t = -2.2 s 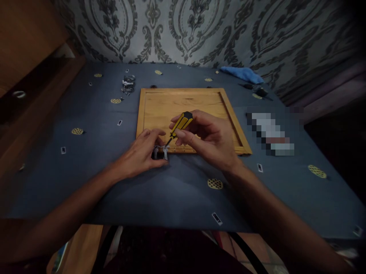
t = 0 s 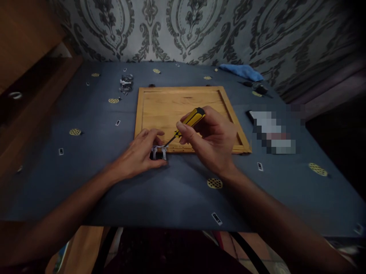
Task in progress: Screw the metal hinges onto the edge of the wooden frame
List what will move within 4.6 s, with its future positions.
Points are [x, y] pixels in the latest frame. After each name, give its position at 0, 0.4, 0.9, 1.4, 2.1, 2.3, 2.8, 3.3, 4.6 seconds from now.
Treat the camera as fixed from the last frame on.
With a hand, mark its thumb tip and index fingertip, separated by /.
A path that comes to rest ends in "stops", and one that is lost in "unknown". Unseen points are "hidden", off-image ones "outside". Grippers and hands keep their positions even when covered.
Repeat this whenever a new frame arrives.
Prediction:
yellow and black screwdriver: [184, 126] [182, 127] [178, 127] [192, 122] [181, 128] [180, 128] [180, 129] [185, 126] [188, 124]
right hand: [169, 125]/[187, 132] [167, 128]/[184, 133] [166, 133]/[176, 134] [178, 122]/[190, 130] [165, 130]/[183, 135] [164, 133]/[176, 129] [165, 132]/[177, 138] [169, 126]/[181, 133] [171, 126]/[175, 126]

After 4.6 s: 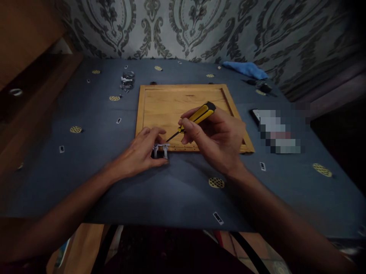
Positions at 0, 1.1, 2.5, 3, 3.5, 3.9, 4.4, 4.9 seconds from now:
yellow and black screwdriver: [191, 122] [182, 128] [185, 125] [183, 126] [181, 125] [180, 126] [184, 124] [177, 123]
right hand: [174, 124]/[178, 124] [166, 134]/[178, 138] [170, 126]/[183, 134] [168, 130]/[181, 135] [169, 132]/[178, 136] [169, 133]/[175, 134] [171, 127]/[178, 130] [167, 126]/[172, 130]

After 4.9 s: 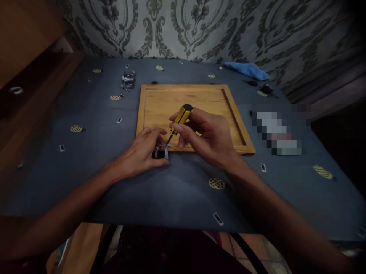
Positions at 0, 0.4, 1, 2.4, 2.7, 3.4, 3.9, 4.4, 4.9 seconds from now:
yellow and black screwdriver: [179, 123] [172, 122] [175, 120] [177, 126] [179, 126] [178, 126] [179, 124] [190, 118] [182, 124]
right hand: [168, 126]/[173, 130] [163, 124]/[167, 129] [163, 124]/[176, 130] [165, 135]/[180, 139] [167, 136]/[180, 141] [166, 136]/[176, 137] [166, 133]/[175, 134] [172, 125]/[182, 127] [167, 131]/[179, 133]

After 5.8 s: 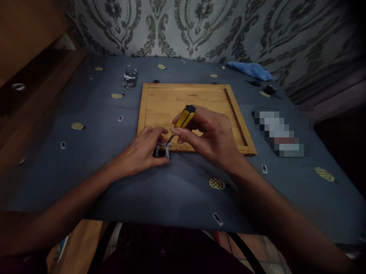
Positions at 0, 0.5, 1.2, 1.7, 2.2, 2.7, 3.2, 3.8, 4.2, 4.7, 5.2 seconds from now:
yellow and black screwdriver: [181, 123] [185, 122] [184, 123] [183, 124] [190, 120] [184, 124] [183, 126] [185, 125] [206, 115] [208, 124] [198, 131]
right hand: [165, 134]/[175, 132] [168, 128]/[182, 132] [168, 131]/[179, 132] [169, 137]/[180, 136] [173, 125]/[182, 125] [168, 131]/[180, 135] [167, 134]/[183, 136] [167, 135]/[178, 133] [190, 114]/[199, 116] [207, 119]/[207, 120] [199, 124]/[203, 124]

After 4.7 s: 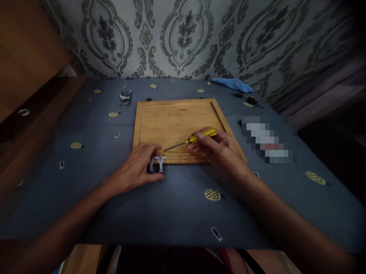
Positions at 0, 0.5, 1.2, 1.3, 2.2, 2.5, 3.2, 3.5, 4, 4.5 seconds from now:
small metal screw: hidden hidden hidden hidden [133, 123] [143, 136] [159, 145] [174, 149] [173, 154] [171, 159]
left hand: [161, 175]/[162, 153] [163, 170]/[160, 150] [145, 145]/[146, 144] [143, 144]/[145, 145] [128, 127]/[132, 132] [149, 136]/[145, 144] [166, 145]/[156, 138] [158, 168]/[154, 143] [154, 175]/[156, 150] [162, 173]/[164, 150]
right hand: [191, 135]/[194, 135] [189, 138]/[192, 137] [112, 106]/[113, 105] unknown

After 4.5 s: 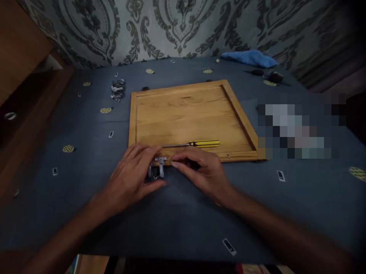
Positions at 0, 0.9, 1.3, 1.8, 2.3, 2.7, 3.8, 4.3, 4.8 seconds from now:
yellow and black screwdriver: [192, 144] [192, 144] [192, 144] [192, 144] [192, 144] [192, 144] [189, 145] [196, 142] [208, 142]
small metal screw: [171, 162] [166, 162] [162, 159] [160, 160] hidden hidden hidden hidden hidden
right hand: [170, 161]/[169, 162] [167, 162]/[165, 164] [165, 160]/[163, 164] [163, 161]/[159, 165] [162, 161]/[153, 165] [163, 162]/[162, 165] [188, 149]/[180, 143] [204, 144]/[200, 143] [201, 139]/[207, 140]

